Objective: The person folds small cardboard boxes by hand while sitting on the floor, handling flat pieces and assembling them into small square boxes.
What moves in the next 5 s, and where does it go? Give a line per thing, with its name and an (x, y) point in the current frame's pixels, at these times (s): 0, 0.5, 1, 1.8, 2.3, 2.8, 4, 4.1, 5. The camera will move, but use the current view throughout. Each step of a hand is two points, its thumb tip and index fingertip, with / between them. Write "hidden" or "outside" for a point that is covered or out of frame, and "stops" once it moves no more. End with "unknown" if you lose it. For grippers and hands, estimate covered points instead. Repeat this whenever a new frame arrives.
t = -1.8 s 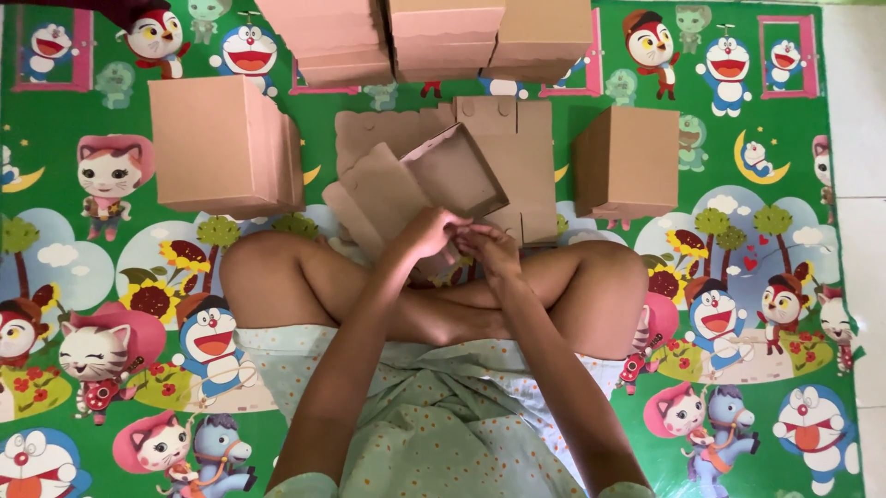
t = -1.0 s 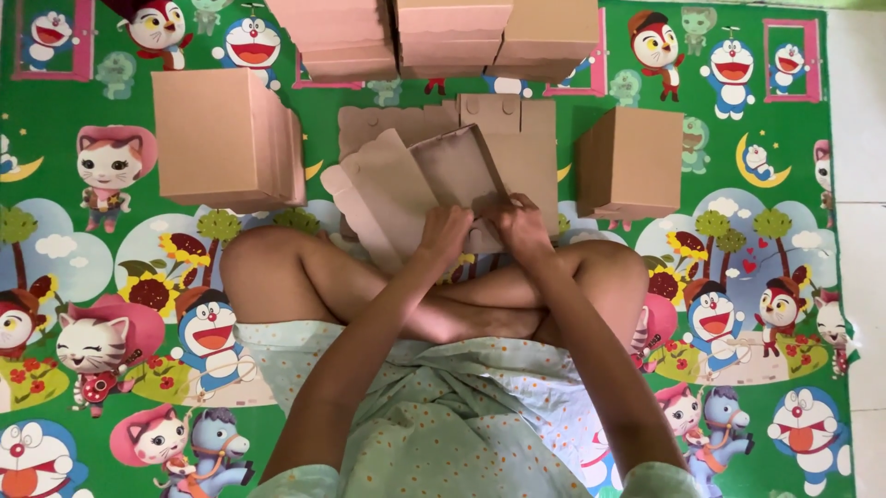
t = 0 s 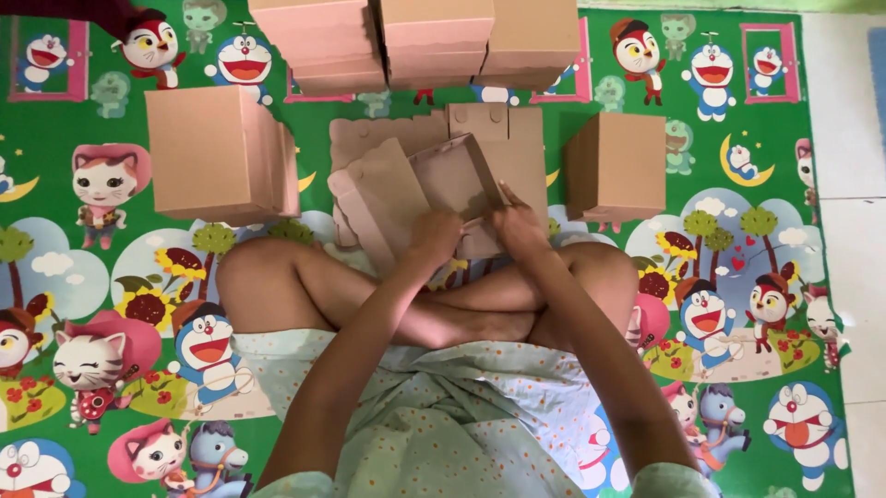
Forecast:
small cardboard box with lid: (422, 196) (412, 189) (422, 189) (421, 208) (422, 215) (426, 218) (426, 194) (427, 195) (420, 247)
left hand: (459, 232)/(456, 229) (374, 271)/(370, 241) (389, 284)/(361, 237) (436, 282)/(435, 279) (445, 290)/(441, 276) (455, 298)/(451, 277) (450, 268)/(443, 259) (448, 253)/(445, 242) (471, 276)/(451, 266)
right hand: (497, 215)/(494, 216) (428, 261)/(439, 258) (447, 240)/(452, 247) (451, 282)/(448, 274) (448, 289)/(447, 282) (454, 283)/(452, 276) (469, 294)/(469, 263) (457, 312)/(480, 259) (462, 263)/(462, 251)

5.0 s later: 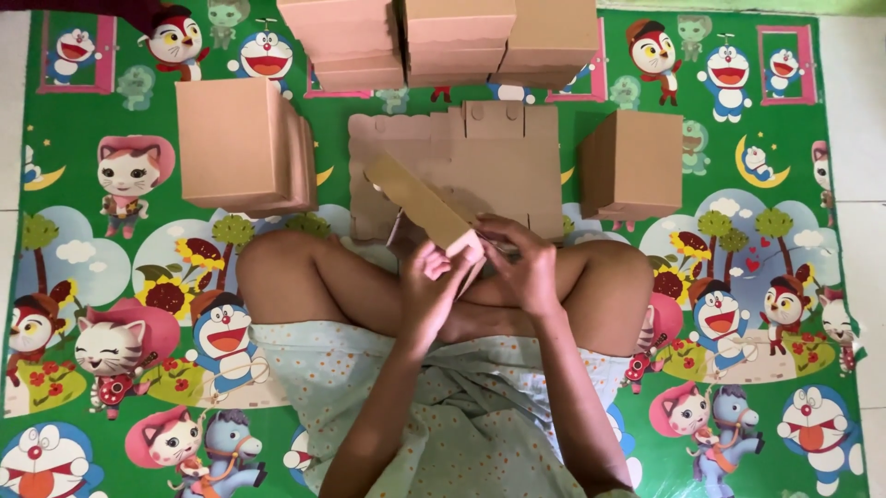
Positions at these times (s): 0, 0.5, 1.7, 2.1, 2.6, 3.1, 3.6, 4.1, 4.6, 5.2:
small cardboard box with lid: (435, 224) (432, 230) (423, 238) (419, 229) (424, 224) (437, 201) (446, 212) (444, 184) (438, 205) (438, 210)
left hand: (484, 253)/(464, 244) (467, 243)/(461, 228) (476, 259)/(459, 249) (458, 249)/(449, 248) (458, 243)/(450, 236) (465, 207)/(477, 193) (397, 168)/(404, 145) (407, 140)/(410, 120) (384, 191)/(397, 153) (393, 243)/(397, 218)
right hand: (476, 241)/(476, 228) (475, 233)/(476, 226) (480, 252)/(475, 250) (463, 255)/(467, 252) (463, 253)/(469, 233) (491, 181)/(495, 139) (503, 173)/(497, 146) (503, 163)/(500, 131) (487, 220)/(494, 179) (466, 269)/(466, 244)

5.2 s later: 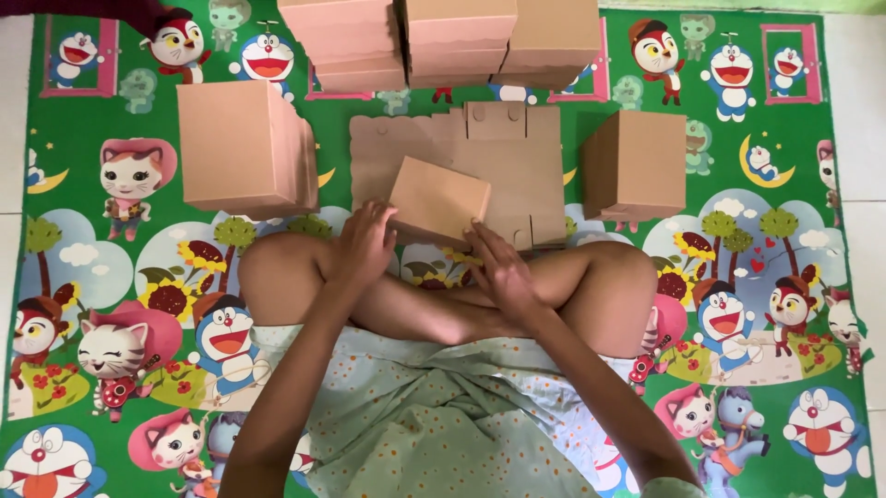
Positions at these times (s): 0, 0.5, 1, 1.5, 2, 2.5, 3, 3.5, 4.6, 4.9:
small cardboard box with lid: (439, 202) (444, 202) (469, 194) outside outside outside outside stops
flat die-cut cardboard box blank: (458, 174) (458, 174) (458, 174) (458, 174) (458, 174) (458, 174) (461, 187) (441, 189) (432, 188) (431, 187)
left hand: (393, 234)/(397, 209) (401, 221)/(393, 212) (442, 217)/(415, 189) outside outside outside (469, 244)/(430, 199) (473, 254)/(433, 200) (465, 250)/(426, 197) (467, 251)/(427, 196)
right hand: (466, 259)/(466, 233) (468, 250)/(468, 233) (500, 231)/(511, 217) (716, 46)/(720, 46) (628, 43)/(628, 62) (625, 54)/(647, 71) (533, 202)/(566, 198) (494, 220)/(496, 193) (504, 220)/(521, 208) (502, 206)/(517, 182)

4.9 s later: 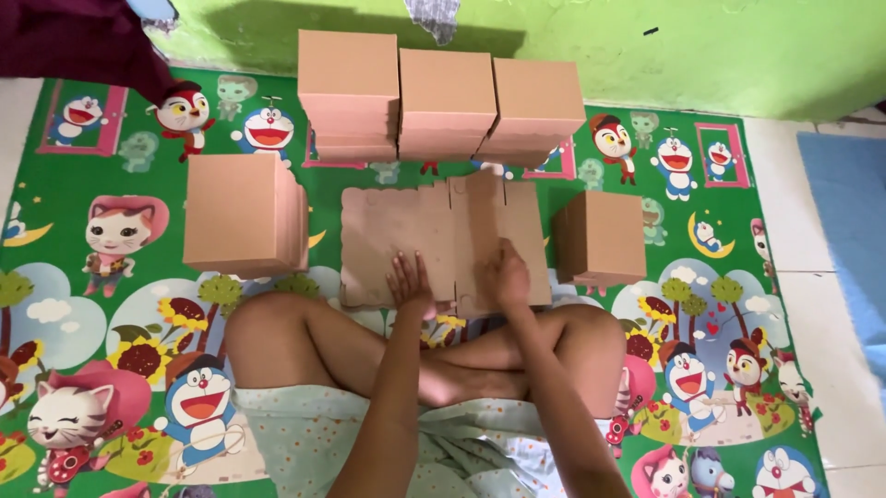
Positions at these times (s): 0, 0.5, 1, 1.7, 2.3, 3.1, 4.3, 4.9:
flat die-cut cardboard box blank: (425, 245) (411, 244) (422, 235) (425, 235) (421, 224) (420, 221) (419, 241) (428, 222)
left hand: (454, 306)/(416, 253) (446, 297)/(424, 249) (404, 252)/(408, 219) (420, 298)/(415, 243) (410, 267)/(412, 244) (386, 242)/(367, 224) (364, 222)/(370, 214) (383, 259)/(369, 220)
right hand: (488, 263)/(501, 242) (461, 265)/(463, 251) (402, 275)/(423, 248) (444, 265)/(418, 238) (456, 239)/(453, 219) (476, 260)/(485, 215) (474, 282)/(483, 252) (479, 263)/(486, 233)

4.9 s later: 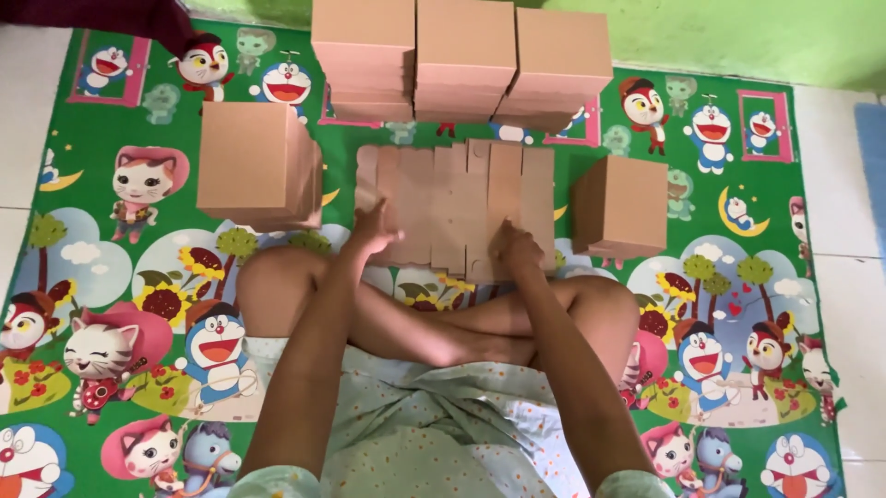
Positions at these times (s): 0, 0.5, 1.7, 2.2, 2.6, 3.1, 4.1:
flat die-cut cardboard box blank: (447, 208) (452, 209) (468, 226) (475, 219) (458, 212) (461, 206) (458, 204)
left hand: (400, 242)/(387, 201) (396, 217)/(388, 200) (440, 218)/(439, 193) (444, 307)/(443, 282) (424, 316)/(442, 294) (480, 295)/(493, 252) (481, 246)/(482, 235)
right hand: (498, 252)/(508, 221) (495, 251)/(504, 220) (493, 275)/(477, 220) (500, 265)/(502, 211) (466, 256)/(462, 222) (560, 245)/(570, 212) (554, 230)/(567, 222)

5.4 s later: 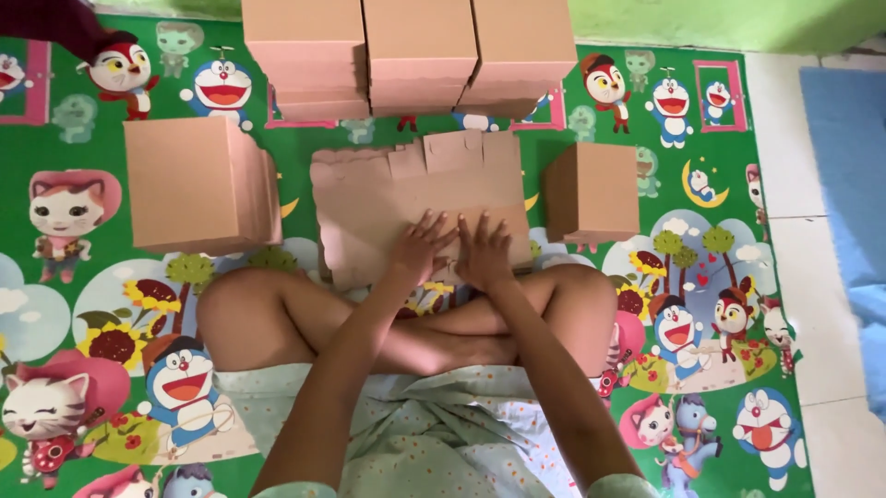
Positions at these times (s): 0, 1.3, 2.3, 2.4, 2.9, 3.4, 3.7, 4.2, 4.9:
flat die-cut cardboard box blank: (421, 202) (426, 207) (430, 199) (430, 199) (432, 209) (436, 212) (437, 212) (436, 210) (425, 209)
left hand: (449, 262)/(460, 232) (417, 242)/(428, 215) (389, 239)/(403, 214) (388, 240)/(404, 207) (357, 246)/(397, 219) (362, 240)/(403, 226) (362, 240)/(403, 224) (376, 236)/(402, 223) (349, 208)/(384, 189)
right hand: (459, 265)/(464, 216) (452, 259)/(452, 227) (431, 284)/(440, 227) (426, 281)/(438, 229) (392, 299)/(377, 247) (377, 277)/(353, 257) (383, 288)/(355, 264) (382, 276)/(347, 262) (375, 293)/(340, 264)

